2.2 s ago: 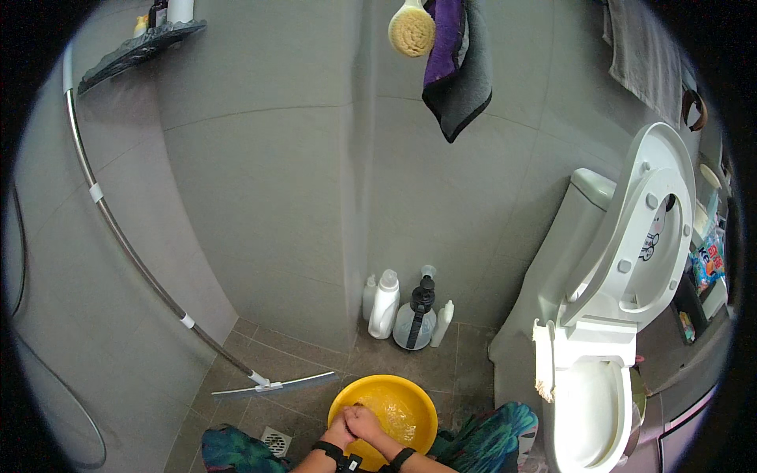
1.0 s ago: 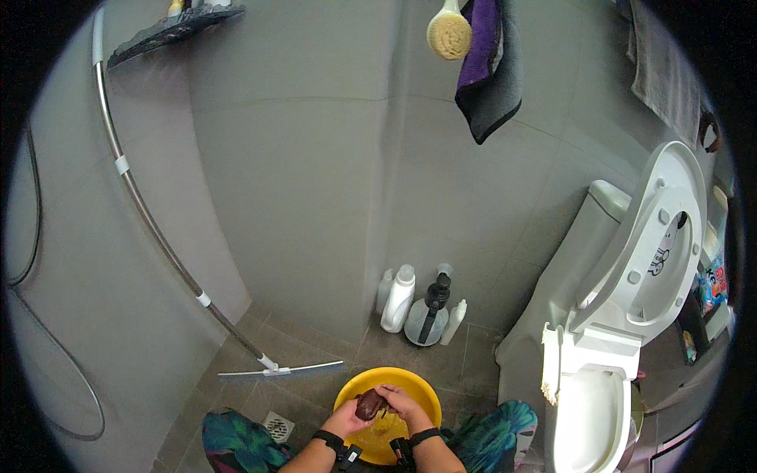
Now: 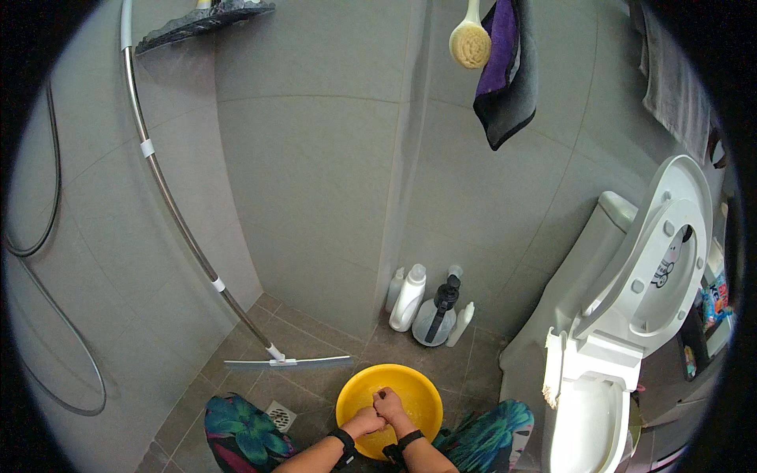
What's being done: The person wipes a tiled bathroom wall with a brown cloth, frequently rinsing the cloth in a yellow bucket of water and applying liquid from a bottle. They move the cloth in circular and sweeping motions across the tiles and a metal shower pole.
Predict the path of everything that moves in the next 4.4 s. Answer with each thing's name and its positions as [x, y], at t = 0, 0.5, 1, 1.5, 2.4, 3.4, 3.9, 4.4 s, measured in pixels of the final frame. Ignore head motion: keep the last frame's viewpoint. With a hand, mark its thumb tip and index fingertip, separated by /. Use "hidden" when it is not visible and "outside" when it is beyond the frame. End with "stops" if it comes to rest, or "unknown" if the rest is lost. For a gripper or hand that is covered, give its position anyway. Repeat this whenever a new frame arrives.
brown cloth: [381, 399] [383, 401] [380, 402] [381, 399] [383, 397] [361, 393] [366, 399] [348, 405]
left hand: [391, 432]/[386, 433] [389, 404]/[397, 406] [394, 412]/[390, 416] [395, 420]/[389, 428] [385, 407]/[384, 412] [364, 407]/[362, 404] [362, 399]/[364, 399] [359, 393]/[373, 397]
right hand: [375, 396]/[375, 394] [388, 389]/[382, 387] [380, 387]/[375, 385] [381, 389]/[380, 389] [390, 384]/[398, 392] [375, 383]/[372, 384] [388, 395]/[388, 399] [348, 396]/[346, 406]

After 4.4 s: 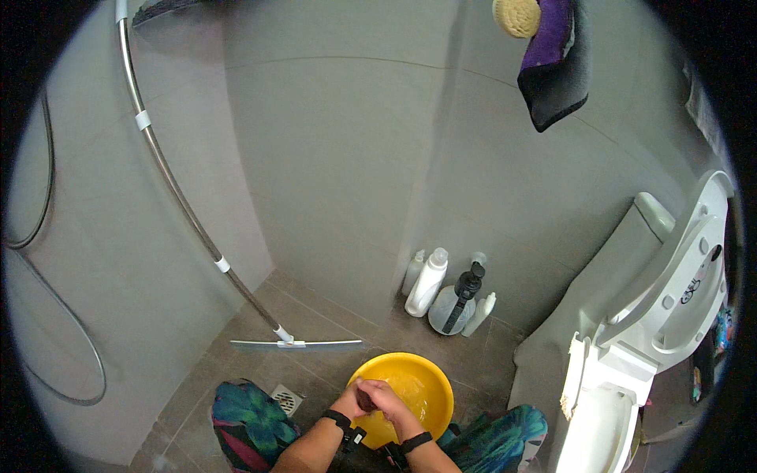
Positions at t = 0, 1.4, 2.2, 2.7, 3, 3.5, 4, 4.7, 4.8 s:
brown cloth: [365, 401] [373, 394] [385, 412] [391, 407] [388, 403] [383, 400] [391, 392] [387, 395] [388, 398]
left hand: [378, 388]/[394, 393] [377, 392]/[391, 392] [404, 434]/[399, 428] [403, 415]/[405, 421] [404, 418]/[403, 420] [401, 427]/[391, 430] [404, 415]/[400, 419] [398, 418]/[394, 414] [397, 417]/[394, 413]
right hand: [366, 391]/[363, 401] [377, 396]/[374, 394] [381, 398]/[380, 397] [389, 393]/[387, 393] [389, 389]/[388, 390] [386, 385]/[387, 385] [396, 382]/[384, 381] stops

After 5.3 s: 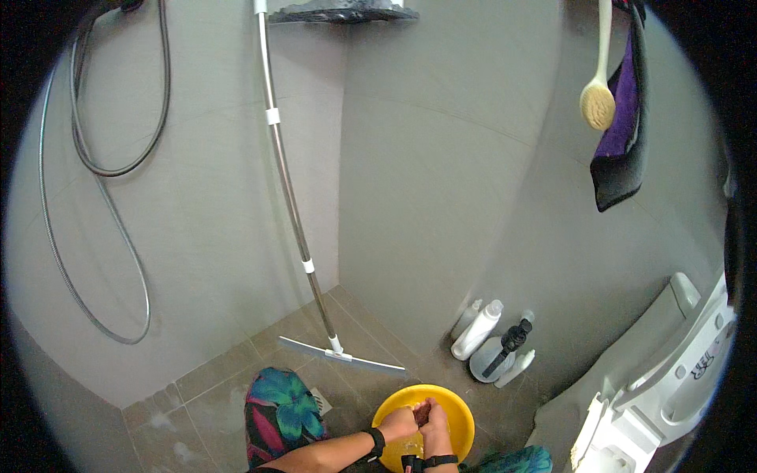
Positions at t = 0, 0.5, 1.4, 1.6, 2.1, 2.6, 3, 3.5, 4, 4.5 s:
brown cloth: [421, 414] [274, 274] [245, 268] [256, 268] [266, 271] [265, 273] [284, 284] [287, 284] [273, 273] [270, 265]
yellow plastic basin: [423, 429] [423, 429] [423, 429] [423, 429] [423, 429] [423, 429] [421, 434] [433, 422] [433, 413] [424, 399]
long-handled floor squeegee: [287, 192] [287, 192] [385, 183] [410, 186] [384, 192] stops
left hand: [426, 430]/[420, 429] [294, 291]/[290, 297] [261, 272]/[259, 280] [273, 275]/[270, 282] [284, 279]/[281, 285] [284, 276]/[283, 284] [300, 284]/[297, 291] [302, 285]/[299, 292] [292, 280]/[292, 285] [282, 292]/[282, 281]
right hand: [440, 402]/[429, 406] [343, 323]/[354, 320] [344, 283]/[356, 283] [365, 277]/[376, 281] [355, 273]/[368, 278] [369, 341]/[382, 339] [351, 462]/[363, 455] [371, 444]/[382, 439] [380, 421]/[394, 418] [301, 290]/[313, 296]

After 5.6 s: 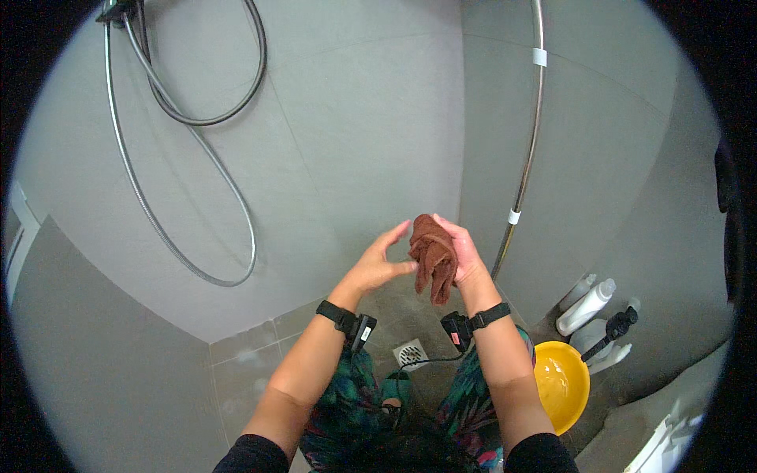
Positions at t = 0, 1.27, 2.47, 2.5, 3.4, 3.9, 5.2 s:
brown cloth: [433, 255] [393, 245] [402, 54] [394, 56] [434, 92] [307, 136] [296, 99]
left hand: [415, 264]/[404, 232] [389, 285]/[380, 269] [346, 317]/[344, 313] [348, 318]/[344, 314] [411, 310]/[405, 304] [402, 304]/[395, 297] [393, 301]/[387, 295]
right hand: [440, 222]/[423, 229] [409, 229]/[390, 232] [381, 43]/[389, 51] [371, 46]/[380, 53] [415, 88]/[419, 103] [296, 137]/[311, 143] [291, 111]/[296, 93]

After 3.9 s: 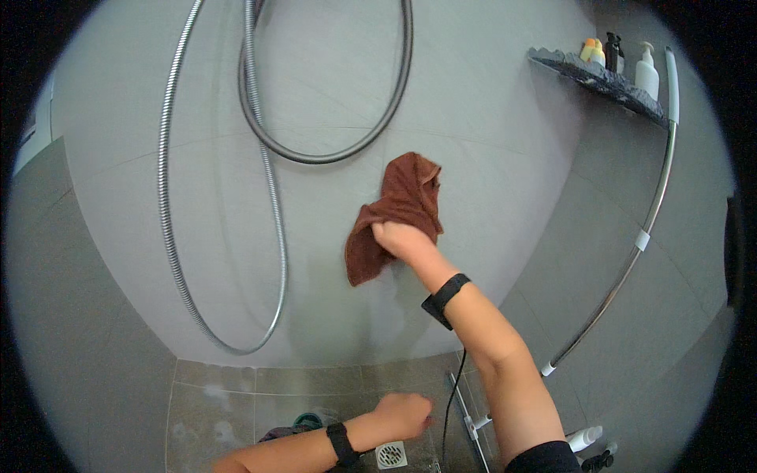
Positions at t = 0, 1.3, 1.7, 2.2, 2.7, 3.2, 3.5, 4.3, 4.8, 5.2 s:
brown cloth: [399, 215] [411, 169] [413, 171] [430, 189] [429, 192] [420, 87] [303, 100] [324, 125] [343, 322] [392, 176]
dark gray shower hose: [317, 160] [317, 160] [317, 160] [317, 160] [317, 160] [219, 202] [197, 207] [204, 196] [209, 190] [256, 196]
ribbed silver shower hose: [244, 351] [244, 351] [244, 351] [244, 351] [244, 351] [218, 382] [212, 386] [178, 345] [157, 313] [190, 379]
left hand: [429, 440]/[421, 428] [426, 438]/[418, 427] [356, 392]/[350, 375] [316, 256]/[320, 237] [308, 182]/[320, 161] [151, 293]/[214, 194] [125, 305]/[202, 200] unknown
right hand: [389, 213]/[396, 224] [401, 181]/[412, 160] [391, 193]/[401, 175] [409, 188]/[426, 159] [417, 198]/[437, 168] [397, 103]/[403, 86] [291, 119]/[269, 77] [325, 145]/[332, 127] [325, 342]/[309, 325] [366, 189]/[361, 158]

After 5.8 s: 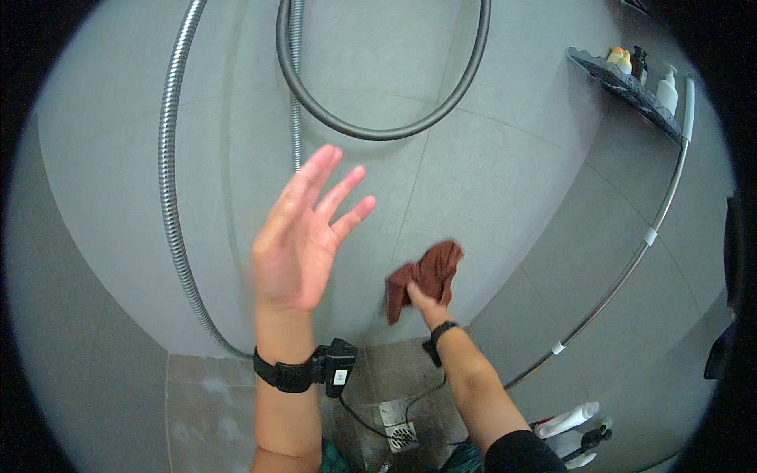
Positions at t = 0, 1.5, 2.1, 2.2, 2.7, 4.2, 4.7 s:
brown cloth: [425, 278] [568, 107] [515, 276] [464, 298] [477, 217] [559, 187] [485, 299]
ribbed silver shower hose: [246, 357] [306, 346] stops
left hand: [295, 198]/[330, 169] [381, 264]/[354, 222] [388, 257]/[366, 216] [373, 261]/[354, 220] [378, 260]/[358, 219] [381, 260]/[371, 221] [385, 259]/[382, 223]
right hand: [408, 268]/[430, 244] [547, 102]/[558, 89] [523, 268]/[534, 263] [471, 290]/[483, 285] [459, 224]/[465, 211] [547, 179]/[547, 179] [488, 296]/[487, 296]

